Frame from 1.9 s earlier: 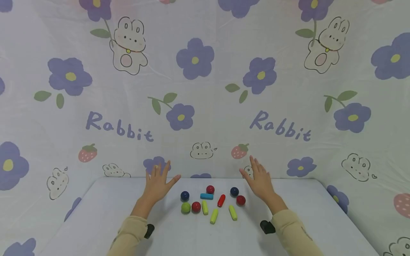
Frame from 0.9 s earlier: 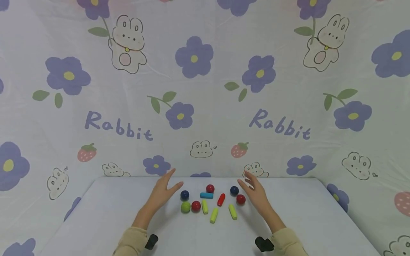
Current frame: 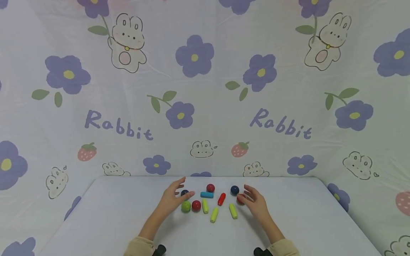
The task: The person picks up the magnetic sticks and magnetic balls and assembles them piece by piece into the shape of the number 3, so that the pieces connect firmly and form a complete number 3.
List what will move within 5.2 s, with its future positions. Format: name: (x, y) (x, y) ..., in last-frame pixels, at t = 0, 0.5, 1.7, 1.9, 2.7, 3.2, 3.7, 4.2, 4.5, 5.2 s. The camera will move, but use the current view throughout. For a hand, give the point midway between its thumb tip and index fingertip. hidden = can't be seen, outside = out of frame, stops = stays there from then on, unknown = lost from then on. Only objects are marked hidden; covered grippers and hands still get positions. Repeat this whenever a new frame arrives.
yellow magnetic stick: (215, 215) (215, 215) (215, 215) (215, 214) (216, 215) (217, 217) (216, 219) (214, 222) stops
left hand: (195, 180) (202, 184) (217, 200) (218, 202) (219, 207) (219, 209) (218, 211) (216, 212) stops

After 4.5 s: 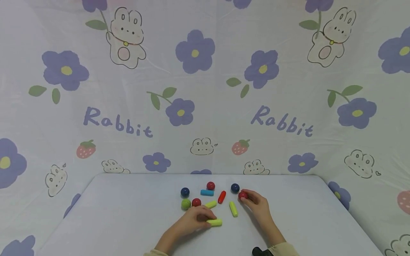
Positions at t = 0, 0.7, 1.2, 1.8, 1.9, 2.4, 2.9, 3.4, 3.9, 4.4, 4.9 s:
red magnetic ball: (243, 196) (243, 196) (242, 196) (231, 202) (230, 204) (226, 211) (225, 216) (226, 217) stops
left hand: (216, 212) (216, 212) (216, 212) (215, 212) (216, 212) (216, 212) (215, 212) (215, 212) (216, 211) (215, 210) (213, 204)
right hand: (242, 188) (243, 188) (242, 188) (233, 195) (232, 196) (229, 202) (228, 206) stops

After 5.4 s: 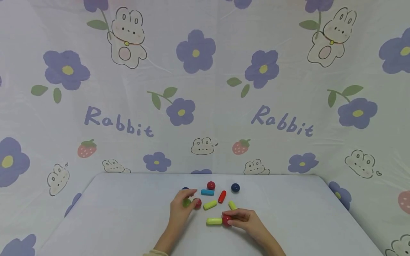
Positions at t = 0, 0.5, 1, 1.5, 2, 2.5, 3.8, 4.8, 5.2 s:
green magnetic ball: (186, 203) (186, 202) (186, 203) (186, 203) (190, 199) (199, 204) (202, 218) stops
left hand: (202, 189) (195, 190) (195, 193) (196, 193) (199, 190) (207, 195) (209, 210) (216, 210) (219, 213)

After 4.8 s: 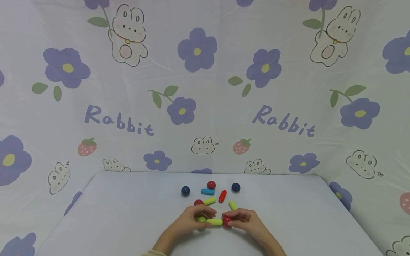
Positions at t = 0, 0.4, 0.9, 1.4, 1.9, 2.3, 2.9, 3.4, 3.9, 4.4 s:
right hand: (229, 209) (229, 209) (229, 208) (230, 205) (238, 193) (235, 195) (233, 198) (234, 198) (232, 199) (230, 199)

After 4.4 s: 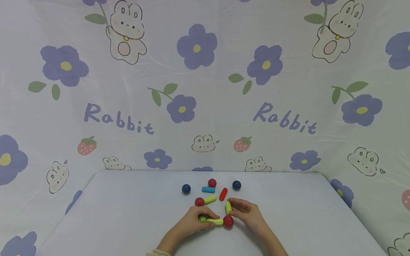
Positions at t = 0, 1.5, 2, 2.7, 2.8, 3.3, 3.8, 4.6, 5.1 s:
right hand: (230, 197) (232, 196) (232, 196) (233, 191) (234, 189) (229, 188) (228, 184) (223, 183) (223, 184)

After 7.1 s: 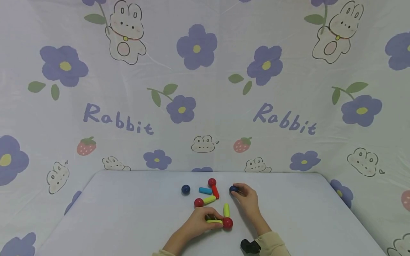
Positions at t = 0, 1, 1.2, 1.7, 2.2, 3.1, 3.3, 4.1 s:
dark blue magnetic ball: (234, 190) (227, 195) (226, 196) (226, 198) (225, 200) stops
right hand: (234, 183) (229, 187) (229, 188) (229, 190) (227, 188) (218, 184) stops

